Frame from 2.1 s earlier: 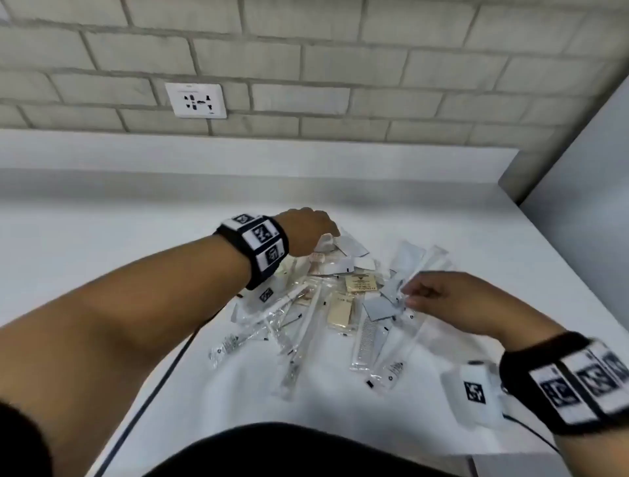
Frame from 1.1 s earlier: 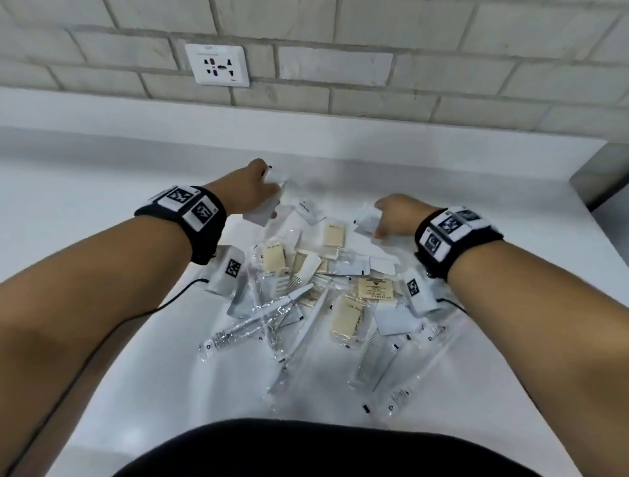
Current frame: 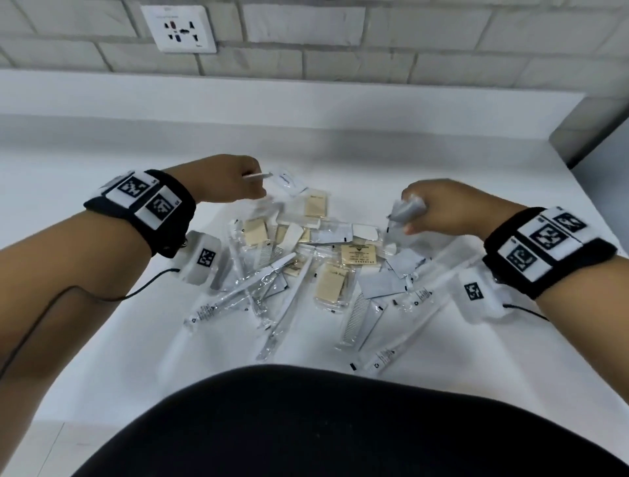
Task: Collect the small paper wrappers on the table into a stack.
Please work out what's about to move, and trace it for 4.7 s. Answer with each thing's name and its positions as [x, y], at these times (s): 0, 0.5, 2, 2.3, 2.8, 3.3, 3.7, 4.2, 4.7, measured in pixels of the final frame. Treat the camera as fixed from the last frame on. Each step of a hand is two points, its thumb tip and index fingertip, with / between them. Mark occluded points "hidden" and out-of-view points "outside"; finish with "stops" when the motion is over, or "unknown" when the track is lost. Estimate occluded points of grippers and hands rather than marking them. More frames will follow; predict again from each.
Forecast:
stack of small white paper wrappers: [257, 176] [197, 214] [217, 243] [225, 240] [200, 223] [198, 221] [325, 272] [317, 268] [320, 260]
toothbrush in clear wrapper: [285, 310] [285, 310] [285, 310] [285, 310] [285, 310] [285, 310] [282, 340] [264, 330] [264, 330]
toothbrush in clear wrapper: [250, 285] [250, 285] [250, 285] [250, 285] [250, 285] [250, 285] [263, 316] [260, 297] [260, 297]
beige soap in clear wrapper: [331, 282] [331, 282] [331, 282] [331, 282] [331, 282] [331, 282] [331, 282] [347, 270] [290, 271]
left hand: [265, 190]/[255, 188] [201, 229]/[199, 224] [230, 257]/[208, 266] [228, 259]/[213, 255] [196, 231]/[186, 230] [202, 228]/[214, 218] [328, 296]/[336, 280] [317, 278]/[314, 271] [322, 268]/[314, 263]
right hand: [404, 230]/[408, 221] [344, 232]/[348, 230] [318, 258]/[309, 260] [311, 268]/[304, 267] [299, 260]/[317, 236] [321, 209]/[322, 184] [392, 296]/[388, 262] [431, 304]/[416, 286] [462, 312]/[444, 292]

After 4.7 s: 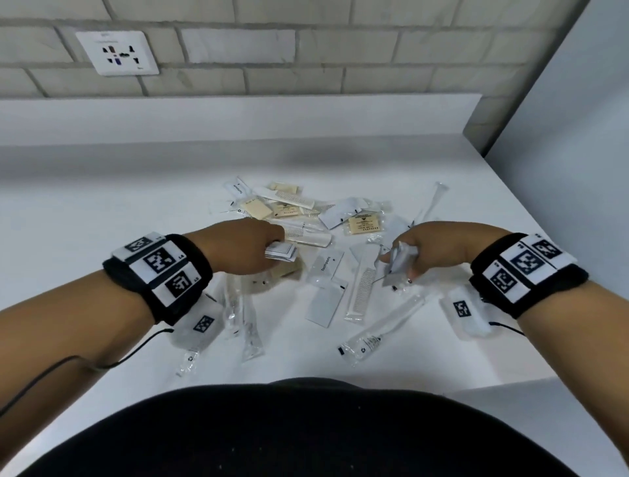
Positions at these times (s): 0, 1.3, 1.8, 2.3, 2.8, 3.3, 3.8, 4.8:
stack of small white paper wrappers: [281, 251] [242, 194] [222, 178] [182, 252] [148, 216] [209, 245] [217, 201] [285, 195]
toothbrush in clear wrapper: [250, 323] [250, 323] [250, 323] [250, 323] [253, 311] [274, 298] stops
toothbrush in clear wrapper: [233, 305] [233, 305] [233, 305] [233, 305] [248, 289] [235, 274] stops
left hand: [284, 257]/[277, 255] [246, 210]/[240, 209] [230, 191]/[219, 191] [182, 277]/[164, 253] [165, 215]/[164, 218] [218, 266]/[196, 257] [234, 208]/[227, 196] [301, 185]/[320, 186]
right hand: [411, 278]/[394, 265] [341, 224]/[314, 196] [328, 242]/[309, 243] [305, 268]/[275, 276] [282, 268]/[259, 273] [239, 211]/[243, 191] [290, 185]/[290, 176] [333, 180]/[339, 177]

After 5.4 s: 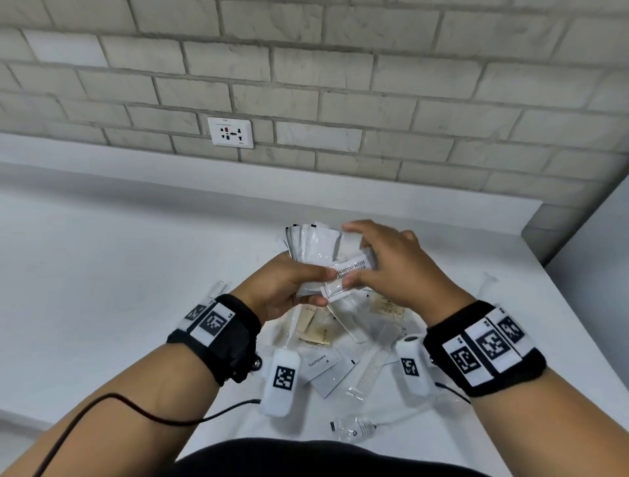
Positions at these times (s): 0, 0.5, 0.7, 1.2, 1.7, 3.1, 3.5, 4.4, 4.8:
stack of small white paper wrappers: [316, 254] [287, 272] [280, 270] [266, 261] [280, 262] [253, 249] [257, 258] [259, 246] [280, 251]
left hand: [336, 277]/[342, 266] [305, 283]/[314, 277] [298, 278]/[305, 279] [274, 248]/[286, 257] [284, 288]/[286, 277] [264, 258]/[267, 250] [268, 257]/[285, 252] [270, 257]/[271, 252] [285, 260]/[293, 252]
right hand: [339, 277]/[340, 220] [331, 290]/[336, 276] [299, 288]/[311, 289] [312, 264]/[297, 259] [304, 285]/[306, 275] [321, 277]/[318, 277] [297, 268]/[301, 258] [323, 283]/[306, 276] [296, 254]/[293, 244]

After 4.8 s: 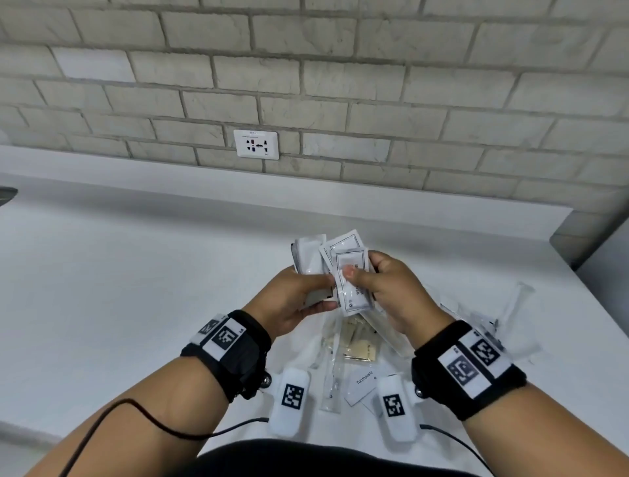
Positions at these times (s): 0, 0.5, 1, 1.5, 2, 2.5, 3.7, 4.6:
stack of small white paper wrappers: [329, 268] [330, 273] [296, 262] [301, 278] [313, 276] [329, 285] [361, 236] [317, 264]
left hand: [334, 277]/[341, 268] [329, 271]/[339, 280] [311, 268]/[314, 263] [311, 272]/[330, 266] [316, 260]/[326, 267] [327, 291]/[321, 280] [317, 277]/[319, 260] [328, 238]/[339, 244]
right hand: [346, 271]/[342, 261] [335, 281]/[332, 261] [374, 291]/[359, 287] [356, 265]/[353, 252] [357, 277]/[331, 274] [361, 289]/[355, 273] [355, 248]/[351, 234] [327, 228]/[351, 212]

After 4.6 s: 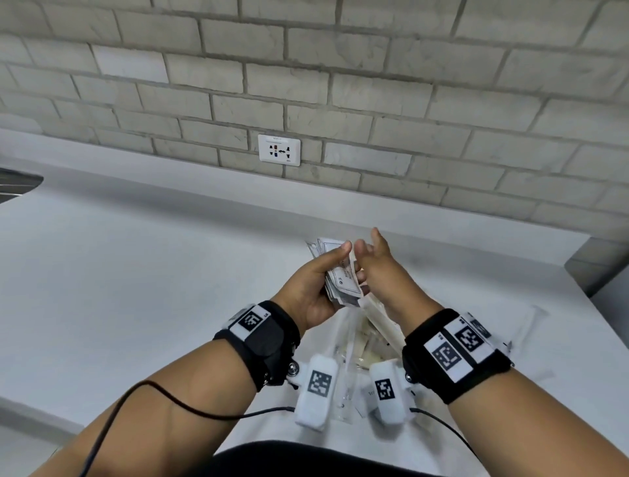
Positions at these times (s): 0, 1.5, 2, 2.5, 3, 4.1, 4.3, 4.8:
stack of small white paper wrappers: [338, 272] [356, 281] [353, 286] [338, 275] [313, 250] [306, 217] stops
left hand: [352, 247]/[362, 254] [363, 238]/[383, 252] [370, 252]/[378, 264] [345, 242]/[337, 232] [324, 252]/[313, 221] [301, 222]/[301, 210] [300, 223]/[298, 210] [299, 220]/[303, 199]
right hand: [351, 237]/[373, 223] [338, 321]/[360, 207] [339, 316]/[353, 212] [342, 281]/[367, 232] [318, 286]/[317, 265] [308, 232]/[314, 213] [306, 231]/[314, 216] [309, 221]/[316, 209]

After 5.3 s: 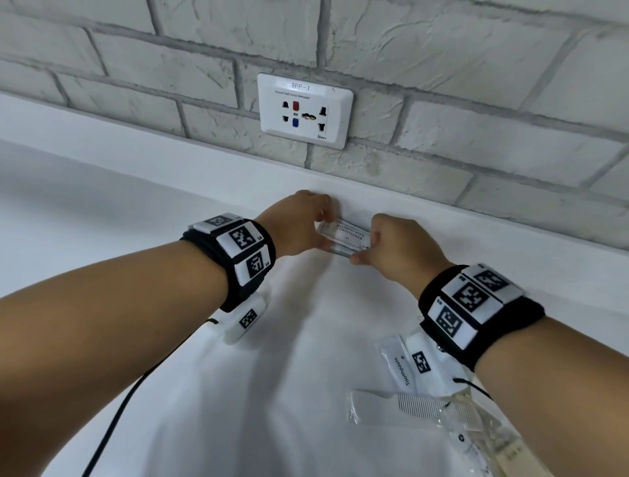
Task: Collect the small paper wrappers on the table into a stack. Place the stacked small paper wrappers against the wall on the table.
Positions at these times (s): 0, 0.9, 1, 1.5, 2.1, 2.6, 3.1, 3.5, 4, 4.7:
white toothpaste sachet: [399, 364] [399, 364] [399, 364] [389, 432] outside hidden hidden hidden hidden hidden
left hand: [333, 245]/[328, 223] [323, 231]/[300, 219] [351, 266]/[342, 246] [372, 435]/[387, 414] outside outside outside outside outside outside
right hand: [350, 259]/[375, 245] [409, 268]/[422, 257] [438, 303]/[440, 301] [532, 475]/[492, 423] outside outside outside outside outside outside

